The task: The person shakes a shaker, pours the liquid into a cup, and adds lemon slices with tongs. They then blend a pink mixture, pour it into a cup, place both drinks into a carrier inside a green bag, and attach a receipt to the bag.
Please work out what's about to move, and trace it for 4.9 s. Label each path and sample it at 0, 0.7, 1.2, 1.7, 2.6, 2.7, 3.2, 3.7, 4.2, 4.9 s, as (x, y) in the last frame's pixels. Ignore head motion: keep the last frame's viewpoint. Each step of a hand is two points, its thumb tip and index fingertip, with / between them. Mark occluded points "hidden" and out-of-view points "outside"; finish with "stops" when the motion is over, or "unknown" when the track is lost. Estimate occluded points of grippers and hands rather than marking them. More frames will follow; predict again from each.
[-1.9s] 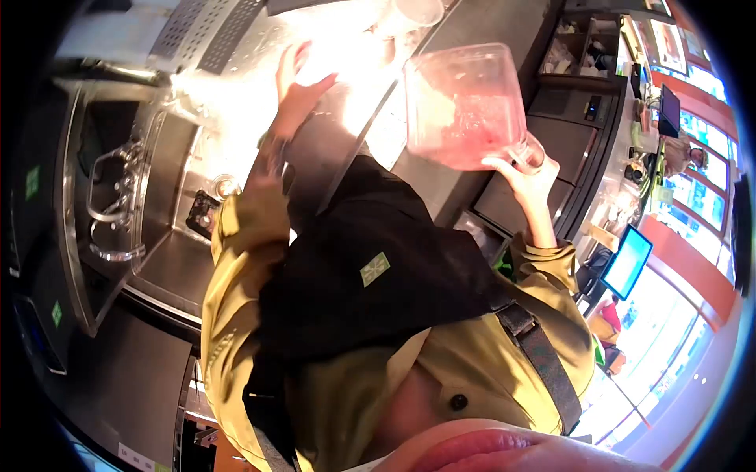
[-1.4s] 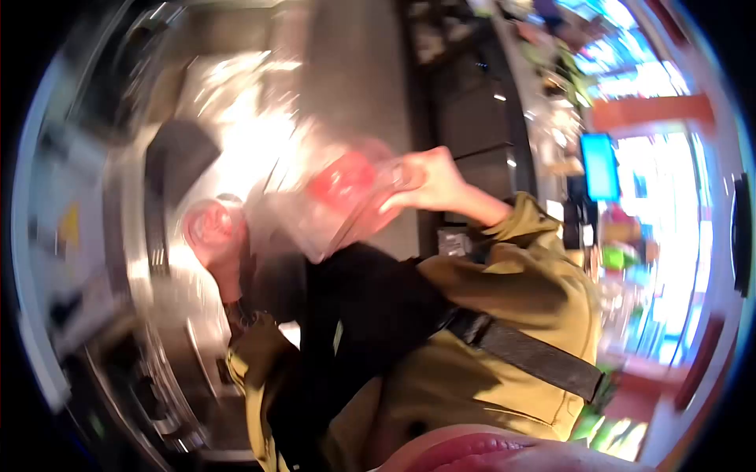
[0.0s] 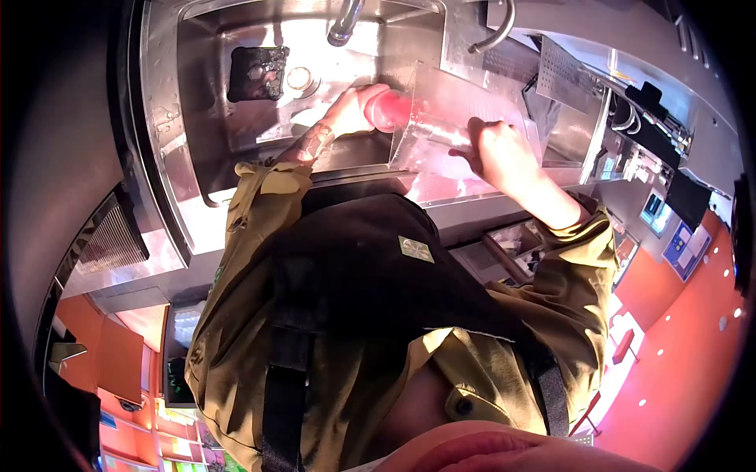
clear blender jar: (455, 124) (447, 120) (438, 129) (415, 157) (315, 75) (315, 75) hidden hidden hidden hidden
plastic cup for pink drink: (387, 111) (392, 107) (393, 110) (297, 164) (306, 346) (318, 358) (358, 395) (392, 416) (367, 404) (359, 401)
black barcode scanner: hidden hidden hidden hidden hidden hidden (339, 394) (339, 394) (349, 401) (356, 398)
left hand: (384, 124)/(388, 89) (393, 121)/(395, 87) (391, 121)/(395, 87) (308, 186)/(289, 141) (328, 337)/(283, 359) (336, 349)/(301, 373) (363, 391)/(354, 401) (396, 414)/(386, 420) (365, 405)/(365, 404) (354, 401)/(355, 400)
right hand: (455, 150)/(478, 139) (452, 141)/(477, 130) (460, 149)/(484, 140) (469, 212)/(476, 201) outside outside (315, 288)/(310, 283) (330, 389)/(321, 391) (347, 408)/(356, 413) (358, 407)/(358, 408)

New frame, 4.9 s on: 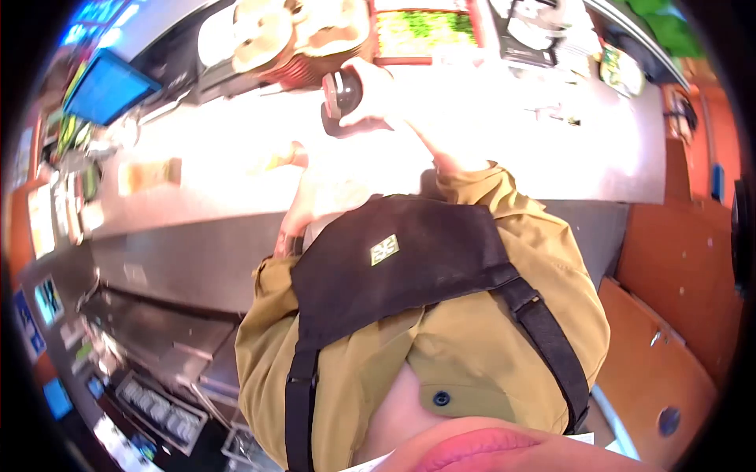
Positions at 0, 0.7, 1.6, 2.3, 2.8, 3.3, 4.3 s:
plastic cup for pink drink: (339, 179) (346, 168) (360, 160) (367, 155) (367, 155) (367, 155) (356, 162)
black barcode scanner: (341, 97) (363, 92) stops
round white sealing paper: hidden hidden (359, 153) (329, 170) stops
left hand: (358, 198)/(352, 161) (365, 185)/(350, 144) (368, 167)/(352, 138) (331, 182)/(332, 165) unknown
right hand: (343, 111)/(339, 75) (530, 45)/(535, 45) (393, 146)/(398, 143) unknown

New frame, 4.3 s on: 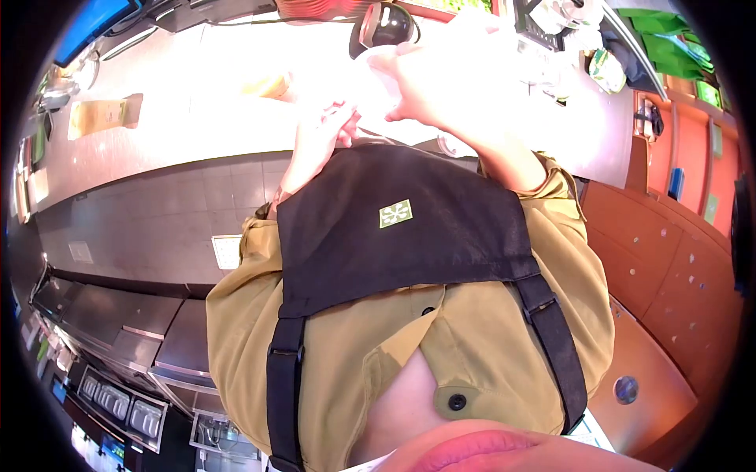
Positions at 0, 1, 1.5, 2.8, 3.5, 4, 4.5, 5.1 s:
plastic cup of orange citrus drink: (267, 83) (267, 83) (267, 83) (267, 83) (267, 83) (267, 83) (267, 83) (246, 94)
round white sealing paper: hidden hidden hidden hidden hidden (462, 138) (442, 131) (230, 85)
white plastic cup lid: (455, 143) (455, 143) (455, 143) (455, 143) (455, 143) (452, 137) (448, 132) (241, 75)
left hand: (351, 105)/(355, 106) (350, 79)/(365, 75) (353, 79)/(360, 73) (417, 101)/(392, 61) (417, 103)/(378, 52) (398, 123)/(398, 117) (210, 86)/(206, 86) (210, 84)/(213, 82)
right hand: (395, 105)/(381, 56) outside outside (399, 111)/(395, 101) (548, 35)/(553, 35) (510, 161)/(489, 122) (443, 142)/(465, 122) (256, 86)/(215, 56)

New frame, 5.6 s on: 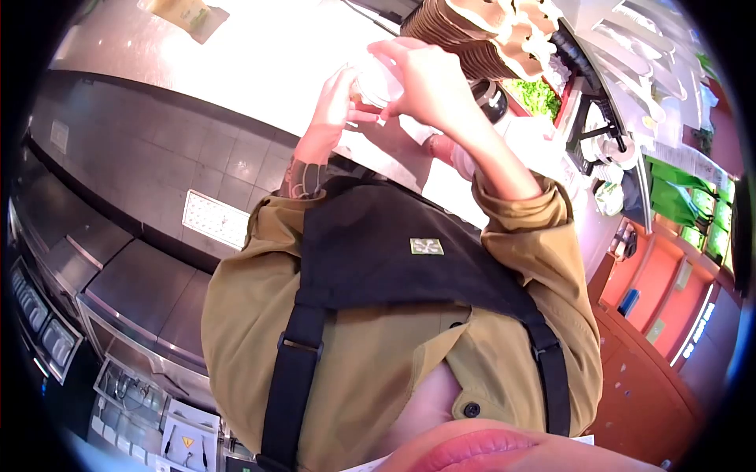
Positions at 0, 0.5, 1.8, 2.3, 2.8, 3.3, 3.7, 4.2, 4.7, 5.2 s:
plastic cup of orange citrus drink: (370, 97) (373, 89) (392, 85) (391, 92) (395, 69) (394, 78) (397, 69) stops
white plastic cup lid: (378, 79) (384, 80) (403, 69) (402, 74) (407, 70) (414, 66) hidden hidden hidden hidden
green insulated bag with black handles: hidden hidden hidden hidden hidden hidden hidden hidden (330, 121) (356, 283)
left hand: (352, 63)/(368, 69) (354, 49)/(374, 57) (422, 107)/(414, 48) (424, 118)/(418, 64) (427, 84)/(434, 33) (425, 113)/(418, 53) (327, 172)/(330, 152) (345, 132)/(366, 113) (344, 74)/(368, 61) (350, 214)/(350, 210)
right hand: (386, 95)/(379, 50) (540, 93)/(544, 84) (428, 101)/(433, 83) (430, 99)/(436, 94) (432, 77)/(437, 57) (450, 189)/(466, 178) (313, 258)/(316, 257) (329, 199)/(330, 198) (328, 147)/(334, 140) (398, 318)/(399, 315)

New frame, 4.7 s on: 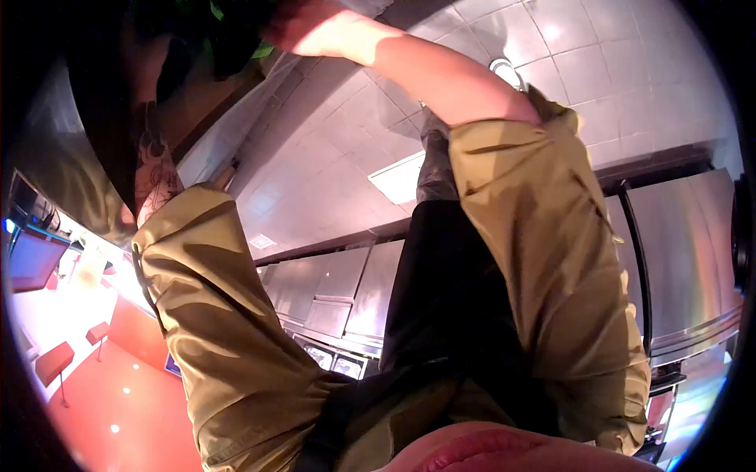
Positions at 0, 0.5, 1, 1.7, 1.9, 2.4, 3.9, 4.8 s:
green insulated bag with black handles: (236, 35) (594, 237) (571, 342) (220, 443) outside outside (342, 408) (244, 371)
left hand: (164, 26)/(136, 10) (266, 180)/(351, 101) (248, 397)/(272, 391) (218, 409)/(217, 399) (231, 420)/(205, 408) (253, 424)/(236, 426) (198, 366)/(168, 321) (276, 426)/(257, 435)
right hand: (276, 46)/(262, 34) (708, 290)/(710, 277) unknown

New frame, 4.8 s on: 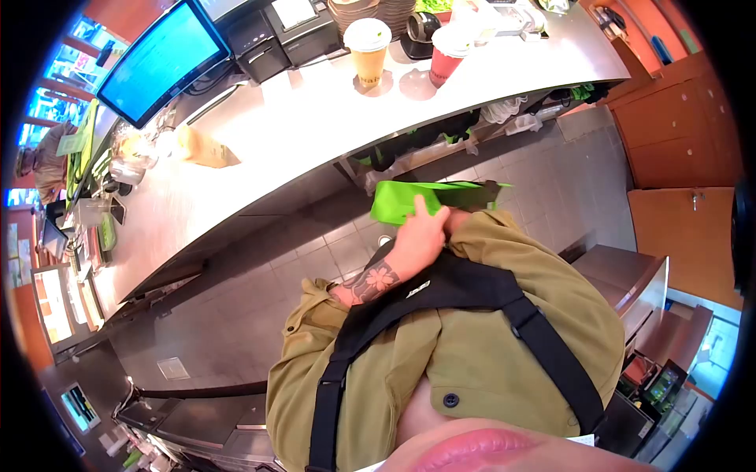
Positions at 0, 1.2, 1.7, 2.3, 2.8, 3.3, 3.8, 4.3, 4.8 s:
plastic cup for pink drink: (448, 54) (448, 54) (448, 54) (448, 54) hidden hidden hidden (442, 43) (267, 55)
plastic cup of orange citrus drink: (369, 53) (369, 53) (369, 53) (369, 53) outside (310, 72) (312, 60) (303, 46) (317, 63)
white plastic cup lid: (454, 39) (454, 39) (454, 39) (454, 39) hidden hidden hidden (449, 29) (266, 47)
white plastic cup lid: (367, 34) (367, 34) (367, 34) (367, 34) outside (310, 68) (314, 56) (303, 44) (316, 61)
green insulated bag with black handles: (431, 201) (277, 52) (282, 42) (247, 69) (264, 53) (297, 49) (304, 44) (297, 42) (302, 55)
brown pulp cup carrier: hidden (273, 24) (345, 100) (307, 89) stops
left hand: (438, 233)/(445, 212) (253, 100)/(231, 62) (275, 101)/(249, 57) (223, 125)/(210, 79) (248, 95)/(232, 52) (276, 103)/(266, 120) (280, 94)/(274, 69) (272, 83)/(258, 46) (273, 89)/(251, 48)
right hand: (379, 199)/(390, 194) (260, 31)/(275, 29) (331, 111)/(332, 97) (350, 25)/(340, 13) outside (346, 75)/(303, 62) (351, 65)/(315, 46) (457, 50)/(437, 19) (296, 55)/(250, 45)

